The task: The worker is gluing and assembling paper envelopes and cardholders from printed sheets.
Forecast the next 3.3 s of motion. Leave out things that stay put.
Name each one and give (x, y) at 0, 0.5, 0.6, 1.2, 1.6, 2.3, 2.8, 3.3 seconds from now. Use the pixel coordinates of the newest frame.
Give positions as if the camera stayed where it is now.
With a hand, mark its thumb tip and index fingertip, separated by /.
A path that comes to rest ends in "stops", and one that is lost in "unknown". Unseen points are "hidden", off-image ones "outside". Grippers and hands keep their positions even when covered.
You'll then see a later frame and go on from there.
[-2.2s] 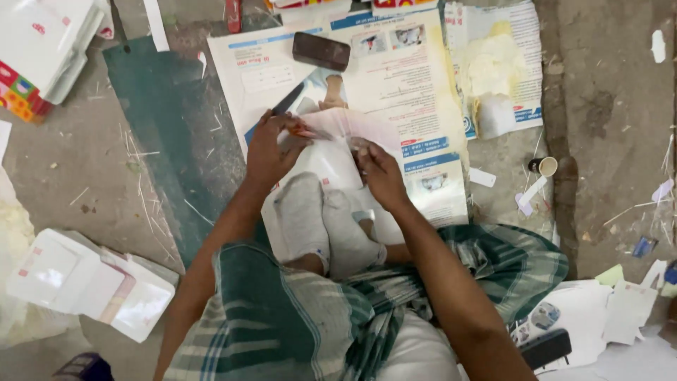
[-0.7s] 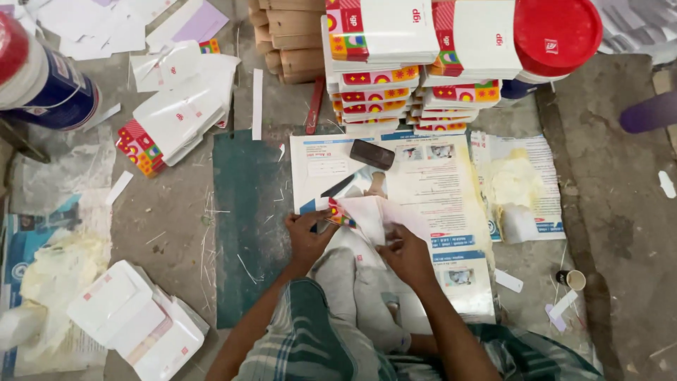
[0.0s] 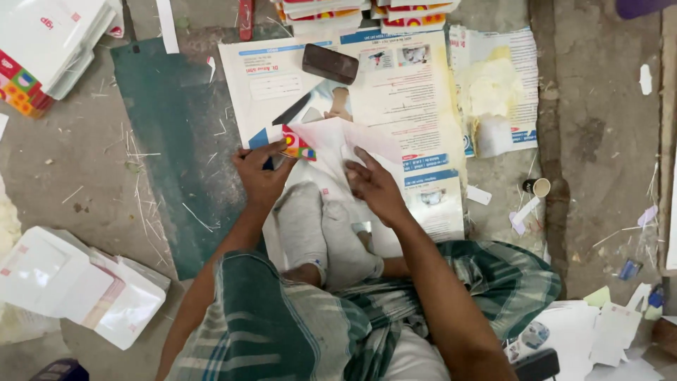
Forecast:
bunch of folded white envelopes with colorful print: (312, 142) (312, 142) (312, 142) (312, 142) (312, 142) (312, 142) (64, 72) hidden
left hand: (298, 158)/(285, 145) (299, 155)/(285, 129) (303, 157)/(296, 137) (294, 159)/(284, 149) (293, 161)/(281, 148) (289, 157)/(276, 149) (92, 80)/(12, 55) (14, 92)/(10, 77)
right hand: (349, 182)/(357, 152) (338, 175)/(342, 176) (345, 172)/(345, 174) (353, 172)/(349, 158) (347, 178)/(344, 159) (345, 178)/(343, 162) (354, 174)/(347, 166) (371, 156)/(368, 145)

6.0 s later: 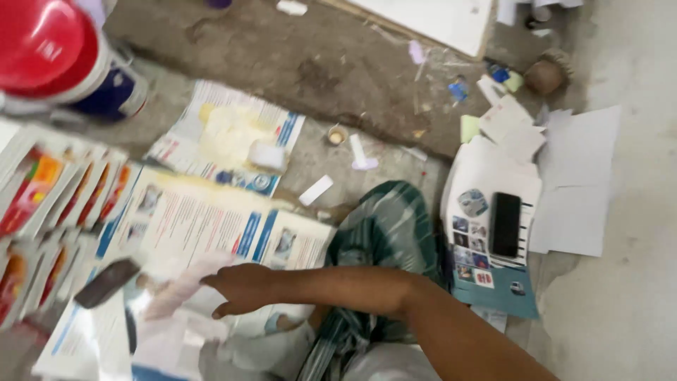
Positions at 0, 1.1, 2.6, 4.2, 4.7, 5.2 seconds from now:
left hand: (89, 351)/(59, 344) (137, 335)/(125, 340) (146, 341)/(134, 343) (177, 293)/(143, 294) (201, 282)/(175, 263) (184, 286)/(144, 251)
right hand: (219, 310)/(208, 286) (198, 294)/(189, 283) (199, 302)/(199, 290) (214, 306)/(179, 287) unknown

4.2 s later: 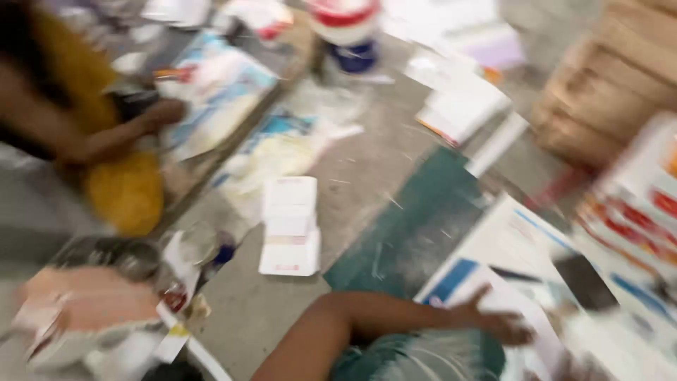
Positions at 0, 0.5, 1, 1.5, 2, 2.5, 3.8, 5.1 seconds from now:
left hand: (485, 276)/(509, 265) (502, 308)/(530, 291) (513, 304)/(558, 276) (513, 301)/(561, 274) (548, 337)/(561, 333) (500, 272)/(503, 248) (498, 293)/(499, 248) (476, 309)/(484, 273)

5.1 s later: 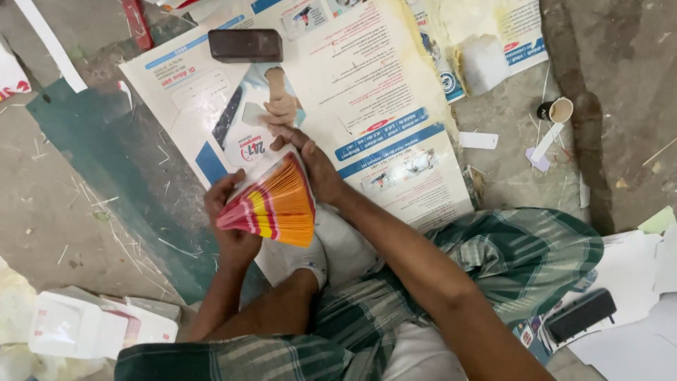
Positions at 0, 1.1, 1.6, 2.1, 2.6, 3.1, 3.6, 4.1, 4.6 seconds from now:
left hand: (261, 206)/(229, 179) (267, 152)/(254, 137) (236, 140)/(238, 130) (245, 138)/(244, 119) (259, 186)/(271, 143) (257, 205)/(224, 182) (262, 209)/(218, 184) (261, 209)/(231, 171) (268, 141)/(263, 131)
right hand: (314, 141)/(273, 126) (306, 73)/(296, 61) (305, 138)/(302, 118) (310, 129)/(317, 115) (391, 86)/(355, 103) (321, 128)/(282, 147) (313, 130)/(283, 145) (329, 175)/(310, 133) (321, 152)/(328, 106)

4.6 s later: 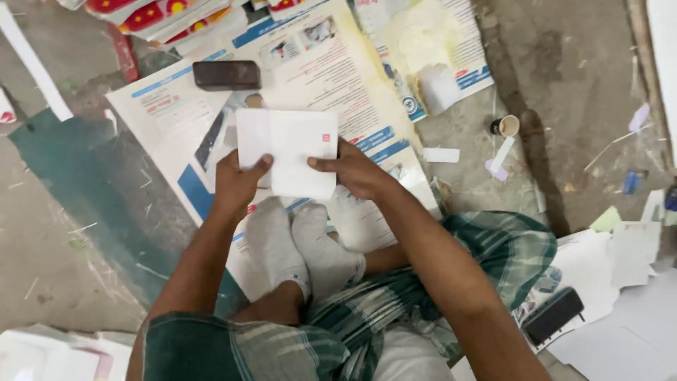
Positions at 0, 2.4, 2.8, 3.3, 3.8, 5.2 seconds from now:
white glue applicator pad: (437, 87) (437, 87) (437, 87) (437, 87) (437, 87) (454, 56)
left hand: (267, 156)/(262, 148) (298, 149)/(305, 128) (301, 170)/(315, 129) (291, 168)/(315, 151) (288, 163)/(316, 151) (314, 178)/(317, 148)
right hand: (315, 163)/(320, 126) (330, 139)/(353, 127) (342, 135)/(358, 113) (347, 151)/(357, 154) (361, 146)/(371, 156) (444, 64)/(467, 40)

